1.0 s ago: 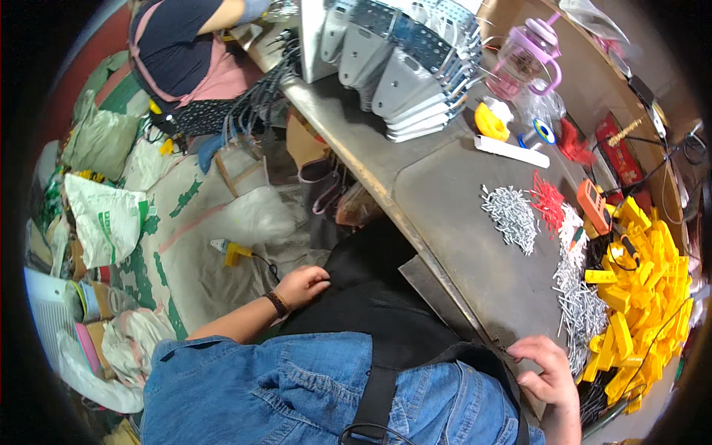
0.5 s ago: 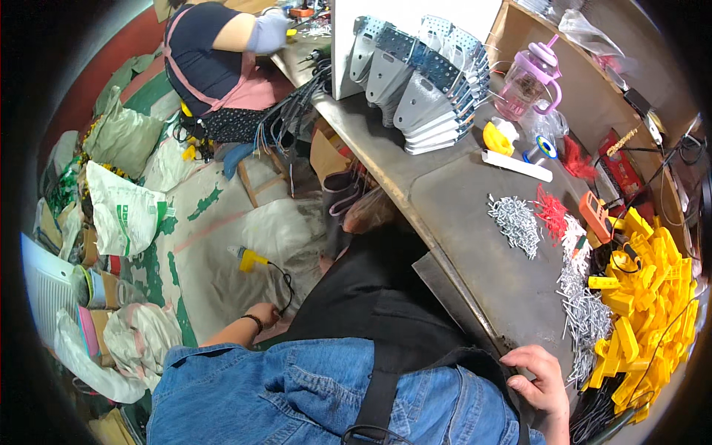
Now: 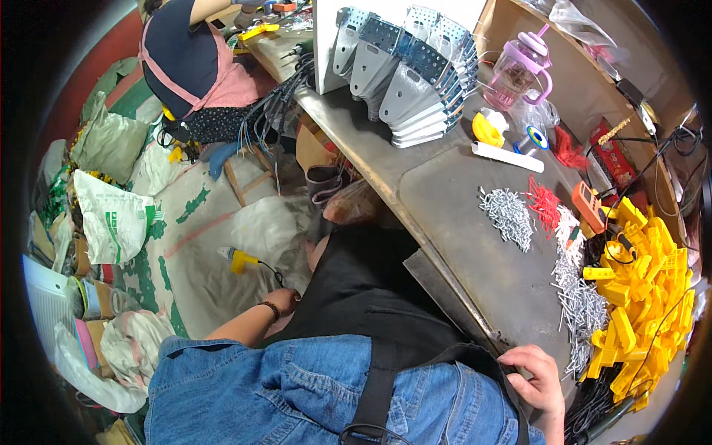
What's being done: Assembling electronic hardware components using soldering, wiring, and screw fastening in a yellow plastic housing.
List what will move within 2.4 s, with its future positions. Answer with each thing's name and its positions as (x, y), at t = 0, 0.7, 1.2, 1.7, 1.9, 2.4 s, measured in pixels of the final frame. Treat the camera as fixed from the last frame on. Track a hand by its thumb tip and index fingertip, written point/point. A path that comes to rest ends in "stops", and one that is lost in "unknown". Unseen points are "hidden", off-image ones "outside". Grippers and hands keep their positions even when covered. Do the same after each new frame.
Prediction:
thin black power cord: (661, 324) (680, 307) (690, 297) (698, 247) (690, 238) (688, 233)
left hand: (296, 302)/(296, 299) (295, 267)/(292, 262) (465, 236)/(477, 223) (456, 227)/(464, 217) (450, 229)/(457, 220) (453, 229)/(461, 222)
right hand: (503, 380)/(505, 361) (551, 364)/(554, 345) unknown

